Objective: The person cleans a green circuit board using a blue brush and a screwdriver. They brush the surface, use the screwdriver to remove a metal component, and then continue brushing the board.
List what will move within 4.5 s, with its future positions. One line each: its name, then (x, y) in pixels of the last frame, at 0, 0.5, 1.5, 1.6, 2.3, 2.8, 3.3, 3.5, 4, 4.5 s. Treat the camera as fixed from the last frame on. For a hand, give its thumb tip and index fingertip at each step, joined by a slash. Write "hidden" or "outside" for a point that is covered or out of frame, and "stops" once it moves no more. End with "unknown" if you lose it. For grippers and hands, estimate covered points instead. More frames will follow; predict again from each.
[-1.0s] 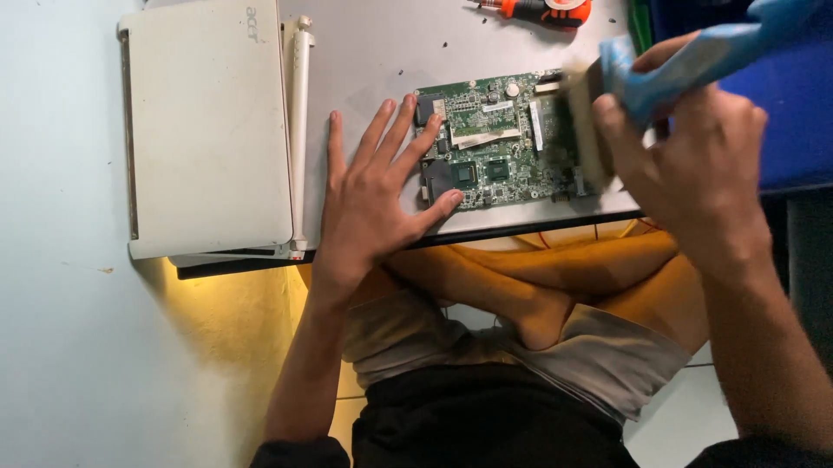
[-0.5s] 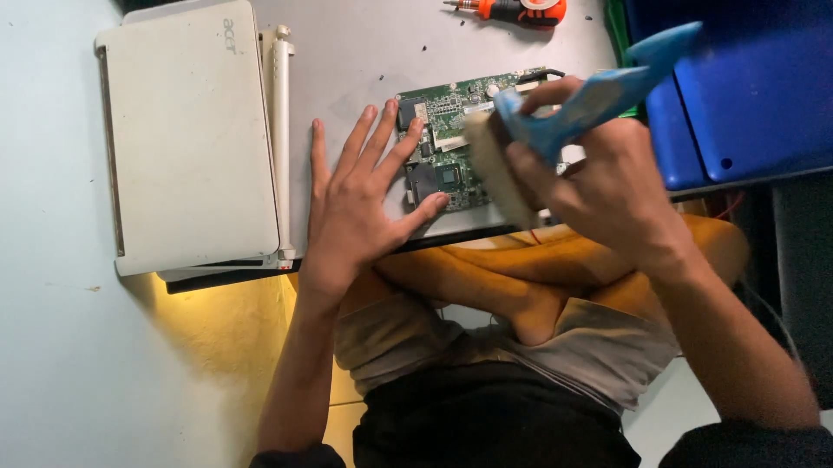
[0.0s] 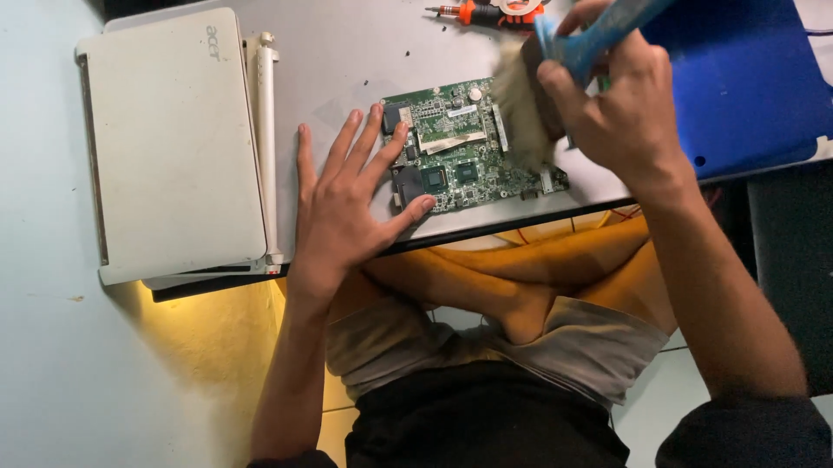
blue-handled paintbrush: (575, 53) (584, 144) (651, 102) (608, 82) (755, 99) (633, 111) (488, 65) (392, 78) (434, 140) (534, 129)
green circuit board: (471, 146) (471, 146) (471, 146) (471, 146) (503, 122) (455, 152) (449, 149) stops
left hand: (433, 201)/(408, 123) (432, 199)/(404, 120) (448, 177)/(415, 100) (470, 187)/(423, 82) (457, 126)/(434, 110) (464, 217)/(447, 178) (428, 227)/(396, 144) (431, 222)/(391, 133) (417, 211)/(357, 134) (430, 220)/(381, 129)
right hand: (546, 78)/(563, 53) (551, 144)/(566, 117) (609, 103)/(641, 70) (580, 91)/(608, 60) (713, 95)/(732, 48) (600, 112)/(627, 78) (464, 82)/(484, 64) (380, 101)/(380, 71) (401, 157)/(404, 117) (499, 165)/(501, 134)

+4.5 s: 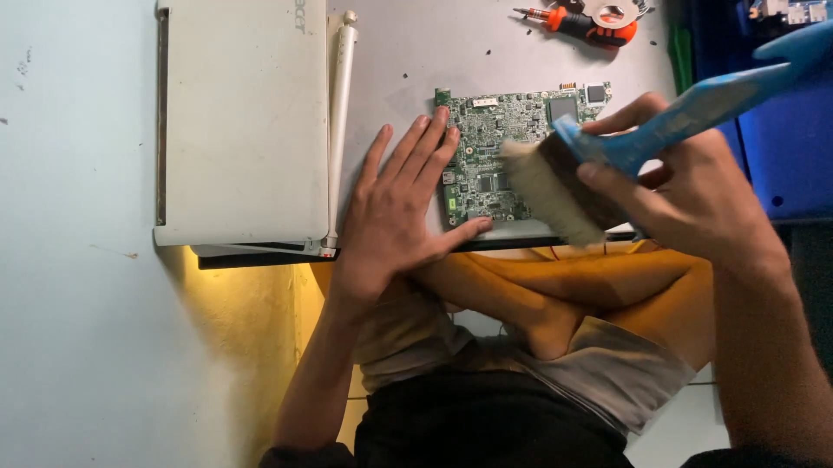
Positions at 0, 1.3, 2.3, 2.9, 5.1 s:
blue-handled paintbrush: (626, 149) (617, 229) (468, 80) (566, 125) outside
right hand: (582, 181)/(586, 149) (577, 234)/(580, 197) (458, 103)/(468, 72) (535, 171)/(532, 144) (516, 92)/outside

